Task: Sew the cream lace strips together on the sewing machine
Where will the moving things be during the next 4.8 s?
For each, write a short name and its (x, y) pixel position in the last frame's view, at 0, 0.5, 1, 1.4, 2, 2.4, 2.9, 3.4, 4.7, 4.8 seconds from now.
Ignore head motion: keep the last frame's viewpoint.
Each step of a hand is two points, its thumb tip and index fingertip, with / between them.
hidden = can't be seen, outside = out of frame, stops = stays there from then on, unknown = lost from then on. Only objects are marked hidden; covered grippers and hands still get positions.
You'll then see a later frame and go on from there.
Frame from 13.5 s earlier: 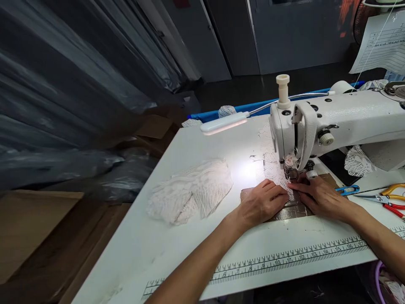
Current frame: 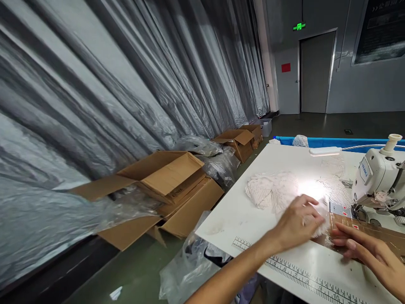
cream lace piece with scalloped trim: (315, 215) (357, 252) (366, 243) (363, 239) (338, 238) (336, 236) (338, 236) (336, 235) (344, 230) (344, 230)
left hand: (323, 220)/(321, 225) (339, 231)/(355, 224) (339, 215)/(341, 210) (355, 254)/(353, 235) (339, 227)/(335, 211) (338, 226)/(326, 206) (340, 227)/(328, 207) (338, 226)/(328, 207) (351, 224)/(351, 212) (349, 223)/(350, 214)
right hand: (345, 245)/(333, 232) (372, 235)/(350, 231) (382, 223)/(395, 244) (377, 231)/(380, 240) (368, 241)/(349, 227) (362, 231)/(347, 219) (367, 236)/(349, 222) (370, 248)/(347, 240) (371, 240)/(350, 227) (371, 241)/(350, 227)

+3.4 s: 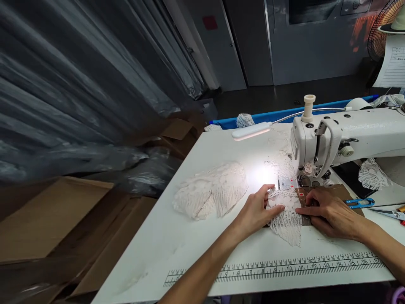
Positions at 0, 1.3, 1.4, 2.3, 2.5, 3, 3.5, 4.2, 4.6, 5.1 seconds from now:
cream lace piece with scalloped trim: (285, 214) (291, 205) (291, 205) (291, 203) (292, 203) (293, 203) (292, 196) (288, 191) (293, 192) (289, 184)
left hand: (284, 206)/(276, 188) (296, 197)/(296, 185) (294, 197)/(296, 186) (297, 199)/(299, 186) (297, 199)/(298, 186) (298, 197)/(298, 193) (297, 196)/(298, 188) (288, 174)/(285, 173) (293, 194)/(295, 193) (299, 203)/(297, 202)
right hand: (312, 213)/(294, 213) (313, 204)/(296, 199) (313, 204)/(296, 200) (312, 204)/(297, 199) (312, 203)/(297, 200) (312, 203)/(298, 197) (313, 198)/(298, 193) (313, 200)/(299, 192) (318, 195)/(307, 192) (306, 204)/(304, 205)

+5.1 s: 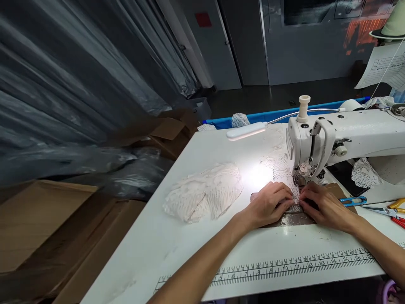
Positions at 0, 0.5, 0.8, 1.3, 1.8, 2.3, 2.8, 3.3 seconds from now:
cream lace piece with scalloped trim: (285, 184) (285, 183) (285, 182) (285, 182) (282, 183) (281, 179) (281, 175) (278, 171)
left hand: (295, 203)/(293, 202) (290, 198)/(293, 200) (293, 203)/(295, 206) (293, 204)/(293, 208) (292, 215)/(295, 212) (292, 215)/(292, 207) (292, 212)/(292, 201) (292, 207)/(292, 193)
right hand: (302, 203)/(300, 205) (306, 207)/(292, 202) (309, 213)/(295, 213) (306, 197)/(294, 190) (307, 201)/(293, 196) (307, 197)/(292, 193) (307, 195)/(293, 189) (308, 197)/(293, 189)

